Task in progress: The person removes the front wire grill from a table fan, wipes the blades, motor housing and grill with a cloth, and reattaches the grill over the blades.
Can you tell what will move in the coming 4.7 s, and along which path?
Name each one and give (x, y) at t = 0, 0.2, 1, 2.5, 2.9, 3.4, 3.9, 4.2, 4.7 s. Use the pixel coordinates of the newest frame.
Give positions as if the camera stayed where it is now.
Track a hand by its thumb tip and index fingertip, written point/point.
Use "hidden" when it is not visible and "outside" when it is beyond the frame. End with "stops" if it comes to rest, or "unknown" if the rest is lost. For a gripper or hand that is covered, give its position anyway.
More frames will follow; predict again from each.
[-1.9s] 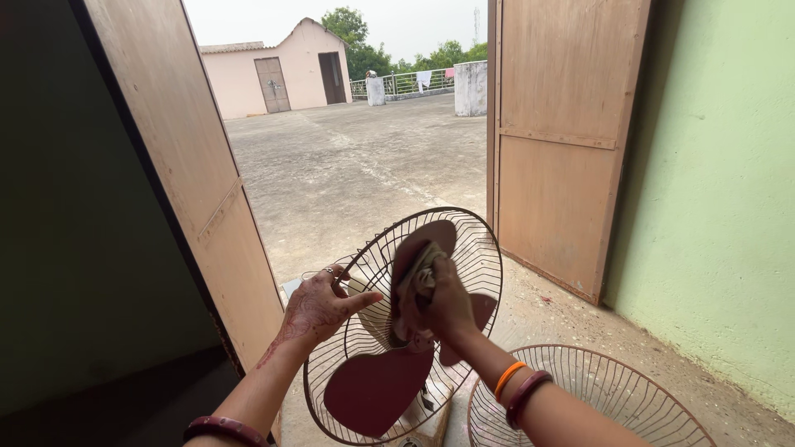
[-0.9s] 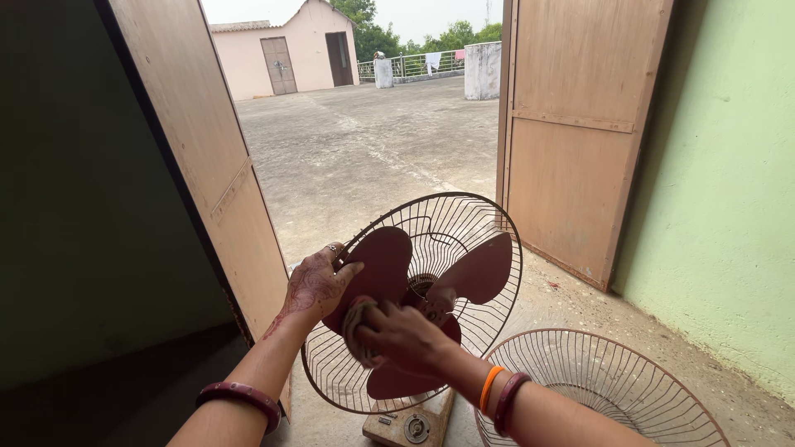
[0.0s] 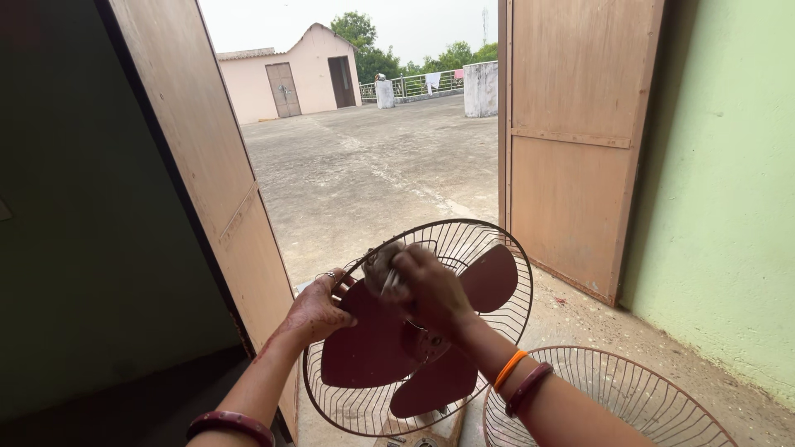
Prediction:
crumpled beige cloth: (386, 269) (399, 260) (410, 258) (410, 268) (389, 315) (433, 252) (422, 299) (417, 257) (445, 216)
left hand: (361, 319)/(356, 284) (370, 313)/(355, 288) (395, 303)/(376, 250) (347, 286)/(377, 243) (357, 275)/(372, 245) (357, 277)/(377, 245) (359, 282)/(377, 242) (388, 290)/(386, 232) (393, 275)/(387, 223)
right hand: (386, 293)/(396, 265) (394, 267)/(409, 243) (413, 264)/(420, 247) (398, 283)/(415, 264) (388, 338)/(394, 304) (424, 265)/(438, 244) (422, 297)/(420, 280) (407, 263)/(421, 249) (433, 233)/(448, 210)

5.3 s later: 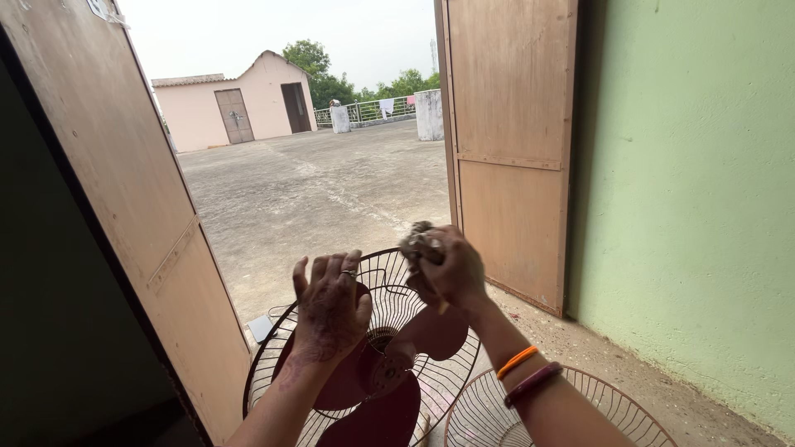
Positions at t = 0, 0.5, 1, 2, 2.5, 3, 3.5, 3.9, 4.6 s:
table fan with maroon blades: (375, 360) (379, 362) (369, 366) (364, 359) (343, 359) (338, 368) stops
crumpled beige cloth: (422, 252) (420, 256) (468, 293) (350, 296) (351, 341) (326, 329) (330, 304) (321, 327) (307, 332)
left hand: (361, 300)/(352, 253) (371, 304)/(364, 251) (354, 297)/(349, 262) (318, 282)/(305, 264) (293, 282)/(282, 275) (287, 285)/(283, 278) (294, 293)/(304, 307) (289, 295)/(298, 304) (286, 301)/(294, 302)
right hand: (417, 256)/(424, 236) (415, 262)/(427, 244) (464, 290)/(466, 268) (348, 299)/(344, 287) (347, 334)/(344, 328) (328, 333)/(326, 309) (328, 307)/(328, 294) (317, 341)/(322, 321) (301, 350)/(302, 336)

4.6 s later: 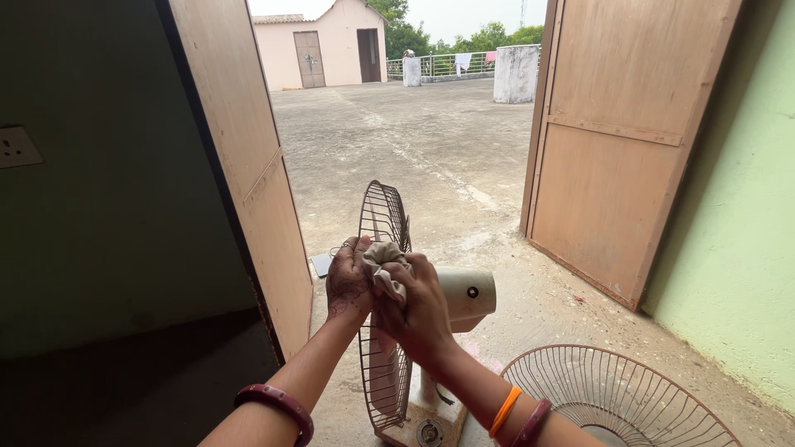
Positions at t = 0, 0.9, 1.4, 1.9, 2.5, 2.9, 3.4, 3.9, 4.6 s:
crumpled beige cloth: (385, 269) (386, 285) (415, 316) (393, 293) (409, 299) (400, 292) (401, 289) (420, 312) (425, 315)
left hand: (365, 237)/(369, 240) (363, 241)/(370, 255) (365, 243)/(370, 262) (364, 245)/(375, 265) (368, 252)/(377, 273) (364, 256)/(372, 280) (368, 264)/(389, 284) (377, 265)/(398, 293) (387, 272)/(402, 304)
right hand: (378, 286)/(380, 273) (372, 306)/(385, 283) (411, 309)/(412, 301) (381, 316)/(384, 285) (404, 286)/(401, 285) (395, 302)/(396, 286) (394, 309)/(389, 293) (418, 315)/(421, 286) (425, 321)/(425, 302)

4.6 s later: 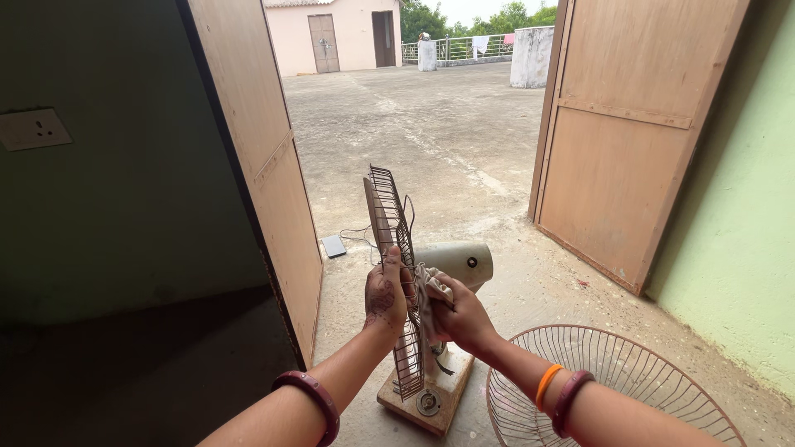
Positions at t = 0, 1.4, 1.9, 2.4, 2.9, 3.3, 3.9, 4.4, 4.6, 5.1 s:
crumpled beige cloth: (430, 289) (409, 283) (413, 293) (411, 301) (429, 298) (416, 324) (405, 333) (409, 296) (419, 293) (426, 261)
left hand: (393, 247)/(407, 279) (383, 259)/(403, 274) (378, 254)/(394, 286) (382, 263)/(402, 288) (394, 265)/(408, 298) (389, 266)/(399, 299) (372, 265)/(376, 278) (387, 258)/(397, 276) (382, 259)/(394, 277) (390, 240)/(390, 256)
right hand: (429, 295)/(430, 277) (402, 302)/(406, 278) (405, 320)/(409, 285) (400, 331)/(399, 301) (422, 317)/(419, 291) (402, 354)/(400, 325) (398, 354)/(396, 327) (405, 325)/(409, 294) (408, 318)/(413, 289) (420, 283)/(419, 257)

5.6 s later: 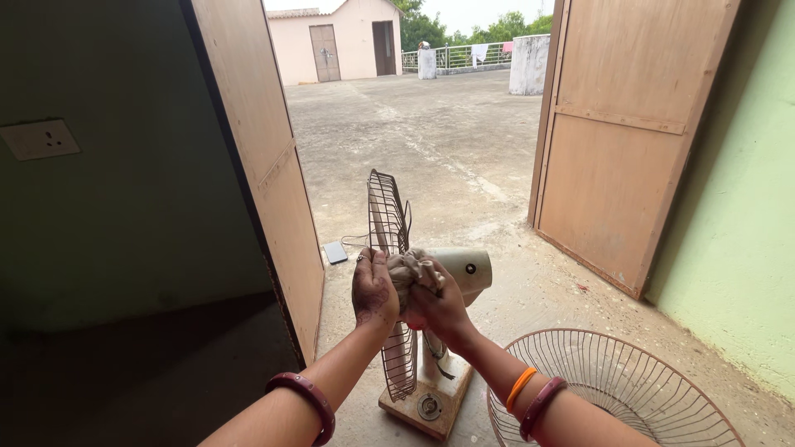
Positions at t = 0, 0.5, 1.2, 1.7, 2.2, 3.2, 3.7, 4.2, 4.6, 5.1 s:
crumpled beige cloth: (410, 274) (409, 270) (403, 278) (419, 292) (410, 292) (420, 286) (399, 295) (420, 309) (394, 308) (417, 306)
left hand: (378, 249)/(388, 263) (372, 246)/(386, 267) (363, 248)/(377, 269) (364, 250)/(375, 279) (369, 253)/(381, 285) (377, 255)/(390, 284) (370, 256)/(384, 282) (378, 259)/(382, 278) (381, 272)/(387, 300) (383, 279)/(389, 310)
right hand: (411, 287)/(406, 260) (396, 290)/(401, 270) (395, 297)/(387, 276) (405, 304)/(418, 277) (406, 308)/(408, 275) (414, 291)/(412, 273) (389, 317)/(382, 290) (412, 316)/(412, 296) (382, 329)/(381, 302) (409, 312)/(411, 296)

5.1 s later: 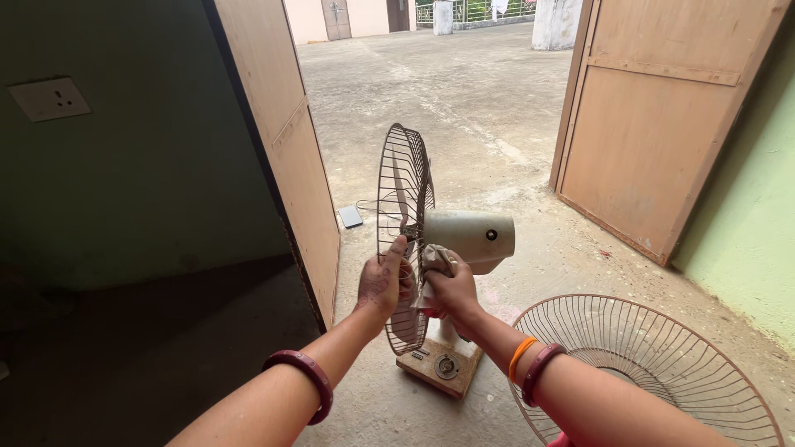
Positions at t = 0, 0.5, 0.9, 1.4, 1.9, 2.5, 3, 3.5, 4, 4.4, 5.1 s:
table fan with maroon blades: (420, 238) (420, 238) (422, 238) (421, 237) (431, 239) (441, 250) (465, 243) (460, 249) (451, 248) (453, 240) (476, 227)
crumpled beige cloth: (435, 267) (435, 267) (419, 301) (433, 269) (447, 245) (509, 185) (562, 125) (501, 136) (497, 151) (482, 146) (489, 156)
left hand: (400, 238)/(406, 270) (396, 232)/(402, 265) (393, 233)/(400, 264) (396, 234)/(404, 265) (415, 235)/(430, 261) (418, 183)/(372, 143) (442, 179)/(429, 160) (440, 195)/(434, 196) (473, 184)/(454, 168) (505, 183)/(496, 120) (513, 152)/(502, 137)
right hand: (427, 272)/(428, 257) (429, 272)/(429, 256) (412, 305)/(415, 294) (424, 271)/(423, 263) (432, 251)/(432, 234) (499, 201)/(513, 179) (556, 135)/(570, 116) (496, 156)/(498, 133) (504, 135)/(517, 127) (547, 89)/(458, 128) (520, 155)/(492, 166)

